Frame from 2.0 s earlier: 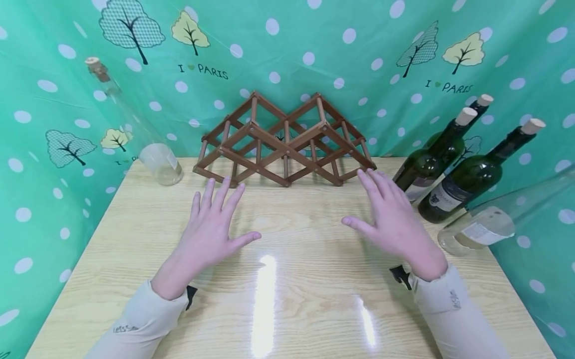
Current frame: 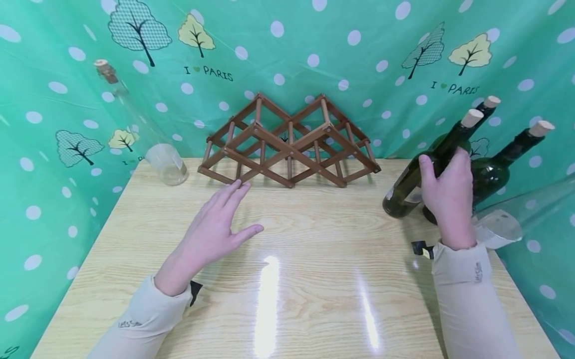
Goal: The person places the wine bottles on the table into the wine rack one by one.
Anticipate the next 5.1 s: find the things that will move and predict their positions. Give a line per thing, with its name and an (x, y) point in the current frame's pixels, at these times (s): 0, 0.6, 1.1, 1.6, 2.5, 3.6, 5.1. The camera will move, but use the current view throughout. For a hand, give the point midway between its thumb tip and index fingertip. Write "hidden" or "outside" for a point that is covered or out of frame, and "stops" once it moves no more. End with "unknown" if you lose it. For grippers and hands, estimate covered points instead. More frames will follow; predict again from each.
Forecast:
green wine bottle with purple and white label: (424, 173) (424, 173) (421, 175) (413, 177) (381, 182) (333, 196) (309, 203)
left hand: (251, 206) (250, 207) (249, 207) (249, 207) (248, 207) (282, 213) (280, 216)
right hand: (441, 148) (445, 151) (441, 156) (436, 156) (409, 158) (365, 175) (337, 188)

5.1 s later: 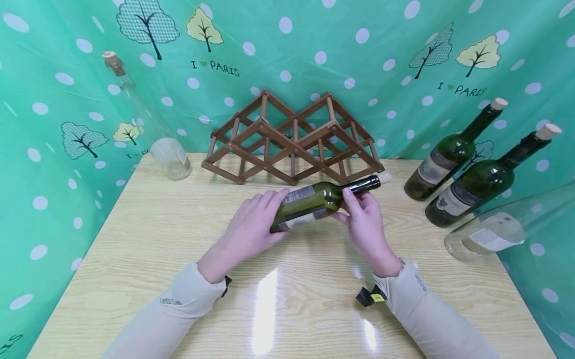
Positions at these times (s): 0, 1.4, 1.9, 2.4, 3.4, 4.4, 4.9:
green wine bottle with purple and white label: (314, 200) (295, 203) (291, 210) (293, 219) (300, 229) (309, 227) (321, 222)
left hand: (285, 213) (266, 212) (263, 218) (266, 226) (270, 235) (270, 225) (263, 214)
right hand: (342, 187) (332, 207) (326, 208) (324, 214) (329, 227) (339, 231) (356, 229)

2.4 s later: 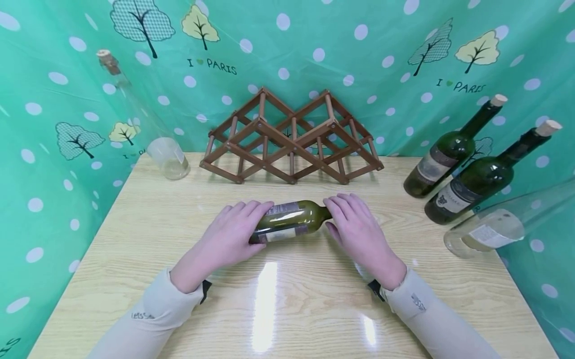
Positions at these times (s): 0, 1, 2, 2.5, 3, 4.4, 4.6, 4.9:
green wine bottle with purple and white label: (293, 218) (300, 229) (309, 226) (321, 221) (338, 213) (379, 203) (382, 201) (383, 199)
left hand: (265, 226) (269, 235) (270, 225) (262, 214) (248, 214) unknown
right hand: (324, 213) (329, 226) (339, 230) (356, 228) (374, 225) (410, 226) stops

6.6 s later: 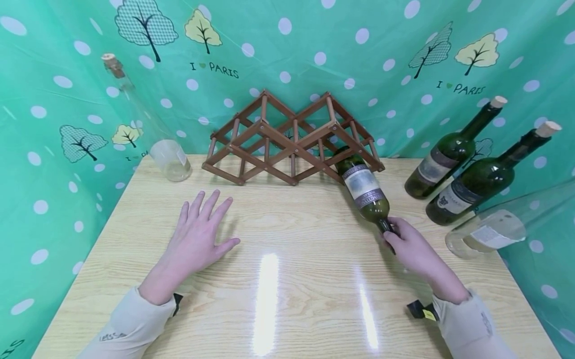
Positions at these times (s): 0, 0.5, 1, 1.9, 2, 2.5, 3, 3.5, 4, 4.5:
green wine bottle with purple and white label: (365, 188) (359, 182) (357, 178) (354, 171) (354, 170) (352, 166) stops
right hand: (385, 224) (375, 218) (371, 213) (364, 202) (363, 200) (360, 197) (358, 193) (357, 190) (359, 188) (367, 187)

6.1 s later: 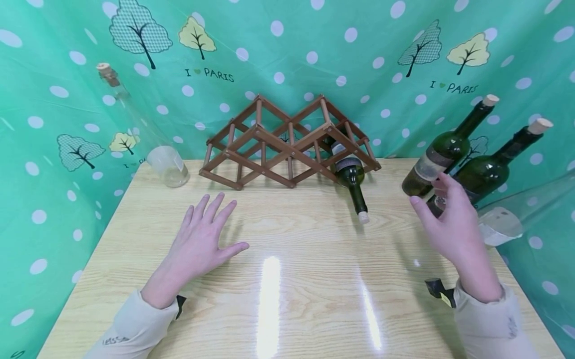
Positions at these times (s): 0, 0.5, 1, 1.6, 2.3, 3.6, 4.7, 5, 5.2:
clear glass bottle with cork: (517, 215) (517, 215) (517, 215) (517, 215) (519, 216) (508, 193) (464, 168) (440, 169) (422, 171)
right hand: (428, 183) (482, 183) (550, 183) (565, 185) (558, 183) (547, 160) (499, 143) (473, 145) (455, 146)

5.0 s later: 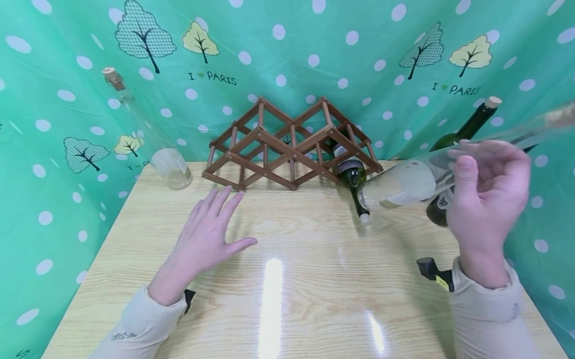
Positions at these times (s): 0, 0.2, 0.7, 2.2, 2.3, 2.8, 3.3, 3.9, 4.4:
clear glass bottle with cork: (440, 172) (422, 173) (384, 180) (323, 202) (321, 202) (316, 205) (305, 205) (297, 209) (297, 219)
left hand: (244, 217) (247, 217) (261, 216) (284, 215) (283, 214) (276, 215) (267, 214) (260, 217) (261, 229)
right hand: (474, 147) (456, 148) (415, 157) (352, 184) (351, 186) (345, 189) (332, 209) (333, 214) (326, 215)

